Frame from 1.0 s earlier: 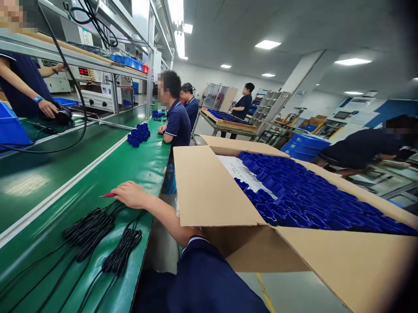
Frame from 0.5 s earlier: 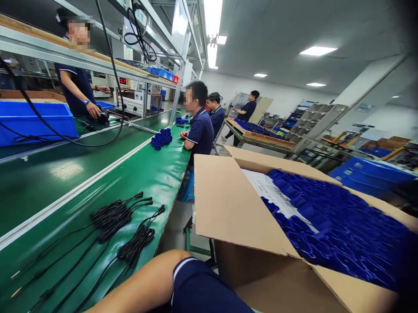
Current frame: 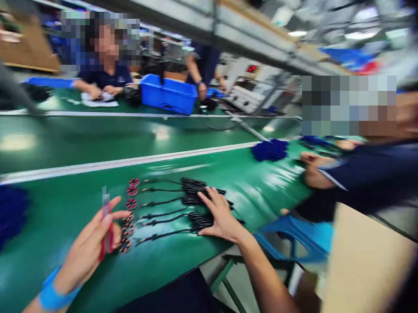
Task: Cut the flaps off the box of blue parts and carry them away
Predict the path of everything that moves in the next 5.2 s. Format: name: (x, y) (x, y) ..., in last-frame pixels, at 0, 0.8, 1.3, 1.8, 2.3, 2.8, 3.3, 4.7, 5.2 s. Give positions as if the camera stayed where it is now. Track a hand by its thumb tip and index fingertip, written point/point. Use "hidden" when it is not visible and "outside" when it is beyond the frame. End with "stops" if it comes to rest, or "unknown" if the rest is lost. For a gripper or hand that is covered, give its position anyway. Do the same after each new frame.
red utility knife: (106, 224) hidden hidden (127, 205) (139, 197) (166, 174) (167, 185) hidden hidden
bunch of black cables with round ends: (180, 209) (168, 205) (212, 176) (266, 172) stops
right hand: (198, 233)/(198, 194) (197, 208)/(190, 186) (233, 181)/(234, 169) (246, 175)/(251, 169) (139, 221)/(133, 215) (166, 182)/(159, 179) (170, 190)/(166, 186) unknown

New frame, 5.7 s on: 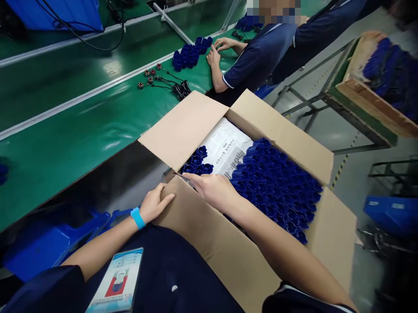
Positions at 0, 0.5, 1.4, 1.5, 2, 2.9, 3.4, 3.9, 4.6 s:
red utility knife: (186, 178) (184, 182) (211, 208) (205, 201) (199, 199) (213, 214) (216, 214) (217, 220) (243, 244)
long cardboard flap: (219, 243) (218, 248) (216, 247) (214, 245) (219, 248) (210, 246) (203, 239) (197, 236) (191, 231)
left hand: (171, 196)/(168, 191) (171, 193)/(166, 195) (163, 193)/(156, 196) (163, 194)/(156, 197) (164, 196)/(157, 198) (164, 196)/(156, 200) (161, 223)/(138, 214) unknown
right hand: (192, 182)/(184, 174) (195, 186)/(185, 180) (226, 221)/(213, 207) (217, 212)/(206, 200) (209, 202)/(198, 194) (233, 228)/(210, 212) (227, 223)/(214, 213) (227, 227)/(215, 215) (264, 260)/(241, 241)

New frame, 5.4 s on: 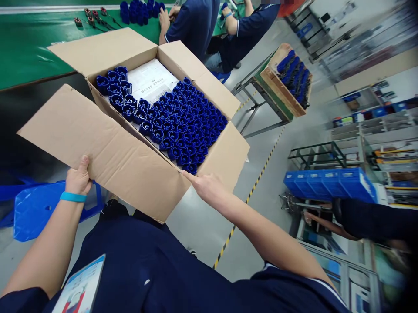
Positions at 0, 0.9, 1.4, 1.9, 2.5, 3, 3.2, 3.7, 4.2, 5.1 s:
red utility knife: (185, 173) (182, 190) (130, 119) (154, 63) (166, 45) (166, 51) (166, 52) (160, 50) (147, 52) (121, 65)
long cardboard flap: (104, 152) (12, 166) outside (52, 20) stops
short cardboard flap: (103, 51) (103, 51) (103, 51) (103, 51) (115, 86) (119, 87) (119, 86) (115, 85) (112, 84) (113, 78)
left hand: (87, 155)/(84, 153) outside outside (9, 19)/(18, 28) (159, 50)/(158, 52) (160, 53)/(157, 56) (159, 52)/(156, 55) (156, 51)/(153, 54) (154, 48)/(150, 52) (154, 42)/(149, 49)
right hand: (200, 181)/(184, 172) (184, 194)/(178, 184) (130, 122)/(129, 115) (152, 62)/(157, 65) (168, 43)/(168, 47) (168, 48)/(167, 52) (166, 50)/(166, 54) (159, 48)/(159, 52) (147, 51)/(149, 54) (119, 65)/(123, 67)

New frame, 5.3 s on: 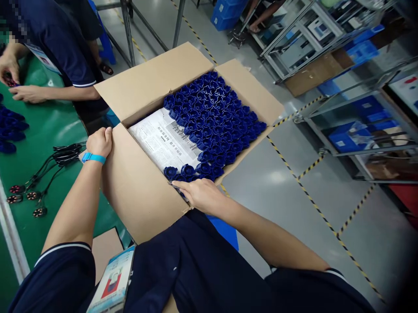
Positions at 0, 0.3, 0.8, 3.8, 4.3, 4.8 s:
red utility knife: (175, 185) (183, 195) (203, 216) (132, 232) (133, 233) (163, 237)
short cardboard flap: (140, 185) (138, 181) (132, 177) (123, 307) stops
single bundled black cable: hidden hidden hidden (16, 310) (16, 297) (33, 268)
left hand: (109, 129)/(108, 137) (109, 127)/(106, 135) (102, 132)/(96, 141) outside (17, 301)/outside (48, 258)/(19, 258)
right hand: (182, 188)/(173, 182) (193, 205)/(181, 193) (214, 225)/(193, 210) (136, 239)/(131, 226) (134, 242)/(134, 225) (168, 242)/(158, 228)

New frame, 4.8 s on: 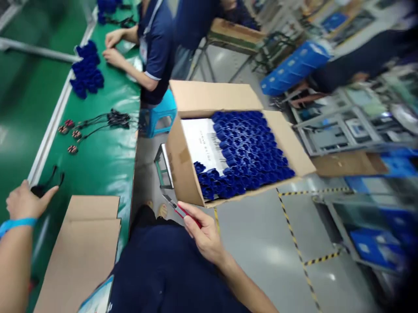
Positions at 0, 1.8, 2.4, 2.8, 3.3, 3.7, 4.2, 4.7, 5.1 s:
red utility knife: (182, 211) hidden (303, 83) (281, 79) (247, 72) (285, 113) (280, 119) (274, 117) (261, 114)
long cardboard flap: (214, 96) (214, 96) (214, 96) (223, 104) (233, 111) (229, 107) stops
single bundled black cable: (44, 187) hidden (128, 183) stops
left hand: (63, 185)/(42, 172) (280, 173)/(274, 160) (277, 103)/(259, 108) unknown

